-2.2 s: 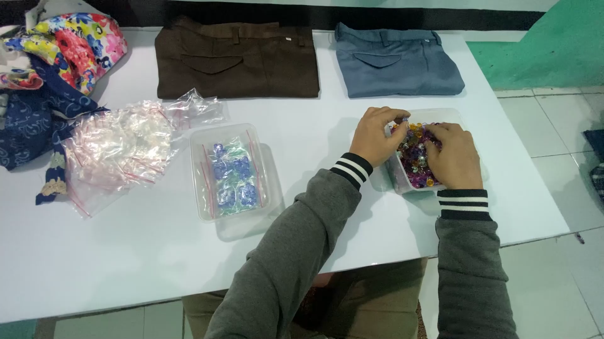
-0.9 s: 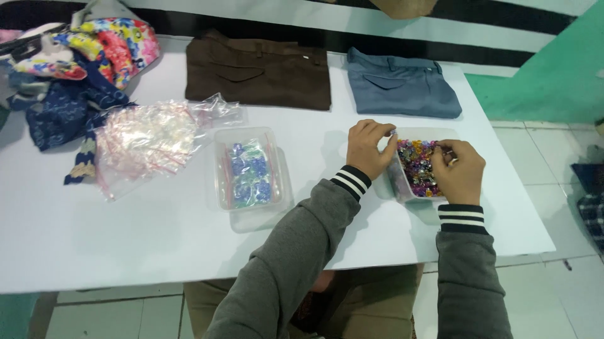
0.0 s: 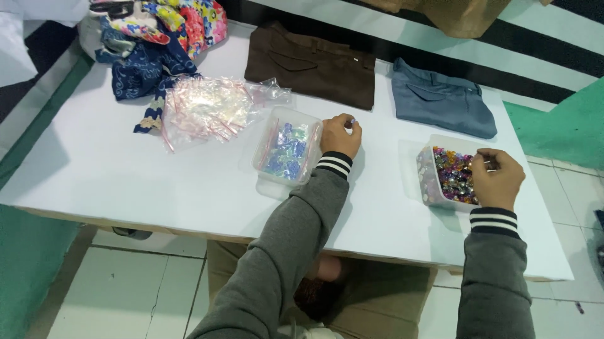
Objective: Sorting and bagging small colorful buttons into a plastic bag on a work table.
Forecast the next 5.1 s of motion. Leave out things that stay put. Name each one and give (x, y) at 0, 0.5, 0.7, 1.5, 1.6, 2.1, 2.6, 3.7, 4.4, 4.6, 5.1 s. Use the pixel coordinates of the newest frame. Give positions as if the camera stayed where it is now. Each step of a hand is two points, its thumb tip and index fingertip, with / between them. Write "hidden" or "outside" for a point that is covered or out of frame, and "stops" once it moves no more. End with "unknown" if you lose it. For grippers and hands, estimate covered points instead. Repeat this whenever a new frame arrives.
small lavender button: (351, 121) (338, 104) (357, 122) (356, 134) (358, 135) (360, 134) hidden (362, 133) stops
small lavender button: hidden hidden (386, 139) (363, 138) (364, 138) (366, 139) stops
left hand: (354, 124)/(354, 122) (345, 103)/(342, 101) (362, 123)/(362, 119) (364, 135)/(361, 130) (364, 136)/(362, 131) (364, 134)/(364, 128) (389, 127)/(382, 139) (410, 146)/(409, 152) (480, 168)/(489, 165) (491, 164)/(488, 160) (487, 163)/(483, 160)
right hand: (480, 157)/(477, 155) (382, 148)/(378, 144) (396, 139)/(393, 136) (382, 137)/(381, 130) (382, 136)/(381, 130) (379, 142)/(384, 130) (391, 143)/(396, 157) (469, 179)/(474, 175) (500, 165)/(499, 158) (495, 166)/(496, 159) (485, 161)/(491, 152)

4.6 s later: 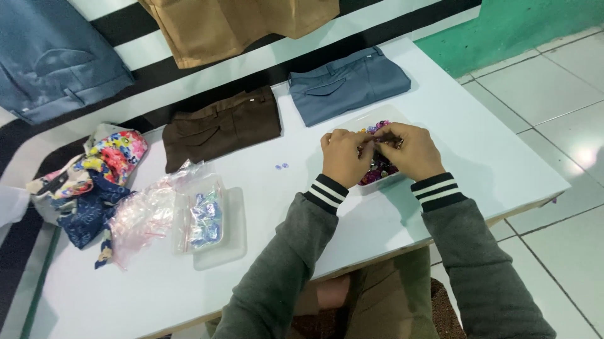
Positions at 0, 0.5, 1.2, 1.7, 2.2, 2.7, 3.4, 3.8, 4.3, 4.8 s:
small lavender button: hidden hidden hidden hidden (334, 131) (317, 144) (287, 168) (273, 178) stops
small lavender button: hidden hidden hidden (361, 133) (365, 130) (370, 123) (306, 160) (274, 178) stops
left hand: (372, 145)/(372, 140) (374, 142)/(374, 139) (345, 137)/(347, 130) (346, 138)/(348, 130) (333, 136)/(334, 129) (318, 149)/(317, 141) (258, 177)/(259, 174) (271, 184)/(271, 179) (270, 182)/(269, 177) (268, 180)/(268, 176)
right hand: (378, 144)/(376, 136) (367, 145)/(370, 132) (367, 149)/(370, 138) (368, 141)/(366, 133) (366, 133)/(366, 133) (374, 127)/(371, 123) (329, 136)/(333, 133) (273, 178)/(274, 174) stops

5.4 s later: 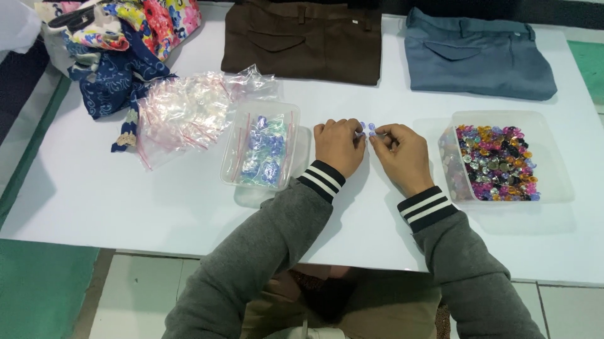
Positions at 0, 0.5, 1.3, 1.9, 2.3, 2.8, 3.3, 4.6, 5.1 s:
left hand: (360, 138)/(359, 133) (365, 135)/(361, 127) (387, 139)/(388, 138) (392, 134)/(393, 137) (396, 146)/(395, 149) (467, 155)/(471, 155) (484, 160)/(480, 165) (488, 147)/(489, 156) (490, 147)/(498, 152)
right hand: (374, 139)/(376, 136) (377, 137)/(379, 132) (387, 151)/(381, 143) (392, 154)/(389, 151) (518, 174)/(516, 165) (507, 171)/(502, 165) (536, 157)/(531, 151) (499, 155)/(499, 162) (502, 160)/(497, 156)

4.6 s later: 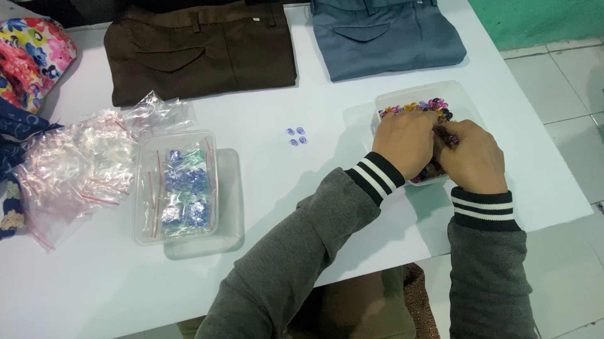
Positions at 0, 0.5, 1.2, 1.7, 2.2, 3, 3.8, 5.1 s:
left hand: (420, 129)/(424, 138) (422, 129)/(431, 131) (420, 122)/(438, 96) (407, 128)/(424, 89) (416, 134)/(412, 141) (416, 138)/(420, 124) (418, 134)/(424, 104) (407, 131)/(428, 105)
right hand: (432, 135)/(435, 140) (436, 139)/(431, 134) (447, 136)/(436, 124) (411, 155)/(439, 109) (435, 128)/(442, 146) (447, 143)/(439, 126) (455, 135)/(437, 119) (450, 140)/(439, 118)

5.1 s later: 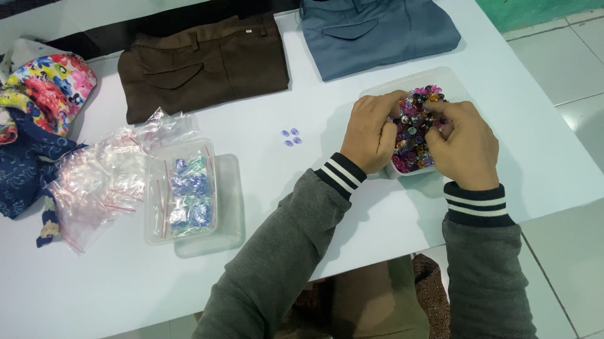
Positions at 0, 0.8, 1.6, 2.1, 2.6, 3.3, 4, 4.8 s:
small lavender button: hidden hidden hidden hidden hidden hidden (394, 104) (378, 122)
left hand: (390, 124)/(408, 97) (394, 124)/(408, 115) (407, 122)/(405, 135) (400, 123)/(400, 133) (404, 118)/(412, 117) (407, 121)/(414, 115) (392, 112)/(395, 102) (373, 137)/(375, 123)
right hand: (437, 130)/(426, 108) (419, 135)/(413, 130) (417, 130)/(432, 83) (426, 126)/(424, 110) (426, 117)/(422, 112) (414, 128)/(414, 131) (431, 118)/(426, 132) (443, 110)/(446, 103)

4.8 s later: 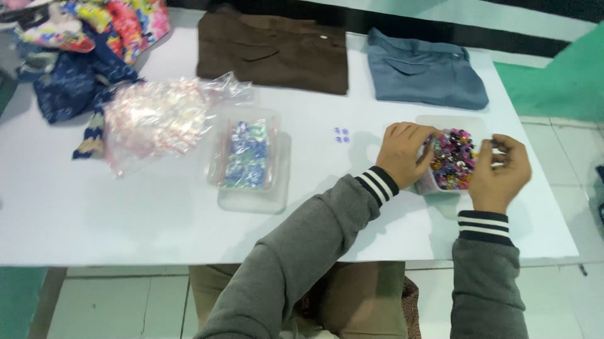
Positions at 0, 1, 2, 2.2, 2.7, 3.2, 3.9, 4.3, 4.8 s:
small lavender button: (435, 137) hidden (339, 146) (345, 143) (347, 139) stops
small lavender button: (491, 141) (357, 151) (347, 145) (349, 143) stops
left hand: (432, 146)/(438, 135) (345, 159)/(347, 155) (340, 152)/(336, 139) (343, 148)/(340, 144) (349, 146)/(346, 144) (345, 150)/(344, 150) (363, 154)/(367, 149) (371, 159)/(376, 155) (372, 157)/(376, 153)
right hand: (489, 141)/(494, 137) (358, 152)/(359, 149) (359, 154)/(361, 146) (360, 149)/(362, 144) (368, 149)/(365, 148) (374, 158)/(372, 159) (370, 157)/(368, 156) stops

